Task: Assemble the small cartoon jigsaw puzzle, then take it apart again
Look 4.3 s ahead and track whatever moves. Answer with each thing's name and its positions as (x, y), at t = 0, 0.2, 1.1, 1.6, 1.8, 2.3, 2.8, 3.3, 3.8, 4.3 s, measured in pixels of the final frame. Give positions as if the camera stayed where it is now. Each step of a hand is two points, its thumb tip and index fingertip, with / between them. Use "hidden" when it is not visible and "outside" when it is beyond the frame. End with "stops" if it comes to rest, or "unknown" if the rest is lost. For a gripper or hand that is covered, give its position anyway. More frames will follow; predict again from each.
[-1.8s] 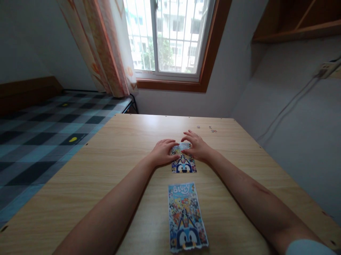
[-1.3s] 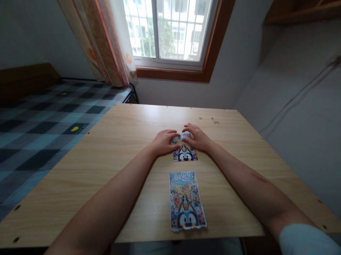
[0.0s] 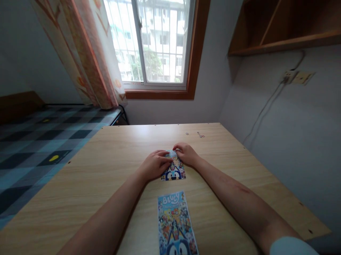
small jigsaw piece: (187, 134) (187, 134) (187, 134) (186, 135) (186, 135) (187, 135) (184, 155) (183, 156) stops
left hand: (170, 163)/(174, 162) (170, 163)/(174, 161) (166, 157)/(169, 152) (157, 151)/(160, 148) (158, 152)/(161, 148) (158, 153)/(161, 149) (158, 152)/(161, 149) (158, 153)/(161, 150) (164, 156)/(167, 153) (176, 173)/(178, 160)
right hand: (177, 151)/(173, 152) (178, 150)/(174, 151) (183, 144)/(182, 138) (185, 135)/(186, 135) (185, 136)/(185, 136) (186, 135)/(187, 135) (184, 154)/(181, 150) (182, 157)/(181, 154) (184, 158)/(184, 156) (185, 159)/(183, 156)

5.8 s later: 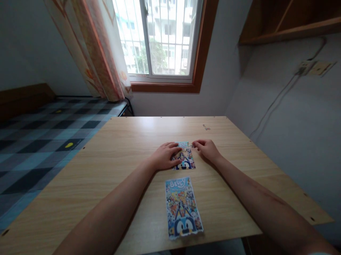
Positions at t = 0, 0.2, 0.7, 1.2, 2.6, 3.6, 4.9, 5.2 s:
small jigsaw piece: (193, 145) (194, 145) (187, 149) hidden hidden hidden hidden hidden
small jigsaw piece: (208, 129) (208, 129) (208, 129) (208, 129) (208, 129) (210, 130) (213, 133) (212, 135)
right hand: (194, 143)/(192, 146) (194, 143)/(192, 146) (188, 149)/(187, 153) (186, 151)/(185, 153) (203, 143)/(208, 137) (211, 132)/(211, 130) (218, 135)/(216, 131) (213, 135)/(213, 135)

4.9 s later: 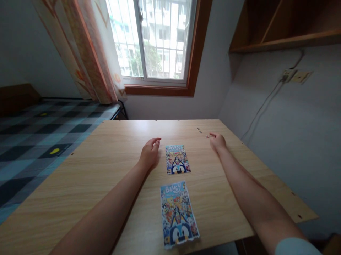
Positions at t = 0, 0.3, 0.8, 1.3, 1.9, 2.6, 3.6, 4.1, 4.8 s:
small jigsaw piece: (208, 137) (207, 138) (206, 140) (206, 140) (202, 146) (172, 153) hidden hidden hidden
left hand: (158, 141)/(162, 140) (158, 141)/(161, 140) (158, 141)/(161, 140) (159, 143)/(162, 141) (164, 147)/(166, 143) (173, 166)/(173, 148) (172, 157)/(169, 145) (174, 157)/(170, 145) (170, 152)/(169, 144)
right hand: (212, 139)/(210, 134) (208, 139)/(207, 138) (207, 139)/(208, 139) (206, 141)/(206, 140) (201, 146)/(202, 147) (173, 155)/(171, 156) (193, 139)/(191, 138) (192, 141)/(188, 141) (194, 139)/(192, 138)

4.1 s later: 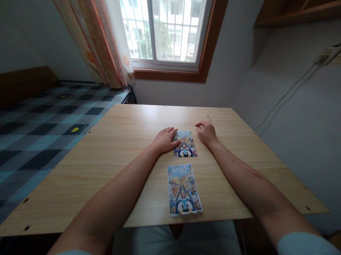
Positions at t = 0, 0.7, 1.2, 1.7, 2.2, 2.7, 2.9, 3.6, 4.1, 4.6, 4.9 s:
small jigsaw piece: (210, 120) (209, 119) (209, 119) (209, 122) (211, 123) (211, 124) (210, 125) (188, 130) (185, 139) (184, 138) hidden
left hand: (180, 142)/(177, 130) (177, 136)/(176, 129) (173, 130)/(173, 127) (172, 130)/(173, 127) (173, 131)/(174, 127) (174, 131)/(174, 127) (174, 131)/(175, 128) (180, 142)/(179, 133) (179, 145)/(179, 134) stops
right hand: (199, 128)/(196, 127) (202, 126)/(199, 125) (213, 122)/(210, 119) (208, 124)/(209, 123) (211, 125)/(210, 125) (211, 126)/(211, 125) (211, 126)/(211, 125) (188, 132)/(188, 131) (185, 141)/(184, 140) stops

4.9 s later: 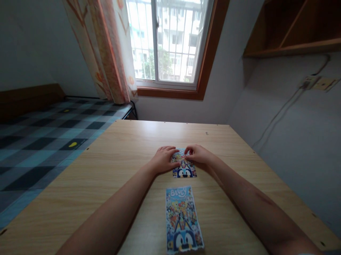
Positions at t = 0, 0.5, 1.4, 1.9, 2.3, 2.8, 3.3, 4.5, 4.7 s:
small jigsaw piece: (207, 133) (207, 133) (207, 133) (205, 133) (204, 134) (205, 135) (193, 151) (189, 156) hidden
left hand: (180, 164)/(180, 152) (180, 165)/(180, 152) (185, 168)/(188, 157) (171, 145)/(174, 141) (170, 144)/(173, 141) (172, 146)/(174, 142) (177, 152)/(178, 148) (187, 161)/(189, 160) (187, 163)/(188, 163)
right hand: (185, 158)/(185, 155) (185, 159)/(186, 158) (199, 142)/(201, 137) (204, 135)/(205, 134) (203, 135)/(204, 136) (203, 136)/(203, 133) (193, 150)/(192, 149) (187, 159)/(188, 154) (187, 161)/(188, 154)

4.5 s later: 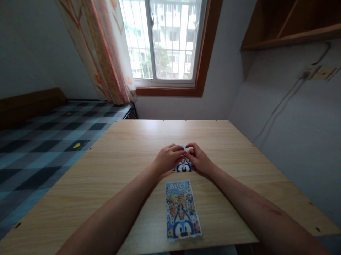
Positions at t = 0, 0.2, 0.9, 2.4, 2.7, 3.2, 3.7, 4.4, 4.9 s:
small cartoon jigsaw puzzle: (182, 160) (182, 160) (182, 160) (182, 160) (182, 160) (183, 158) (183, 159) (210, 141) (220, 134)
left hand: (185, 156)/(187, 156) (185, 159)/(187, 158) (175, 154)/(175, 154) (177, 156)/(177, 157) (180, 157)/(181, 157) (161, 139)/(163, 138) (158, 140)/(160, 142) stops
right hand: (185, 155)/(186, 149) (185, 156)/(186, 149) (193, 148)/(190, 146) (186, 157)/(182, 157) (186, 157)/(182, 157) (188, 157)/(184, 158) (187, 167)/(185, 166) (208, 149)/(206, 148) (219, 142)/(218, 139)

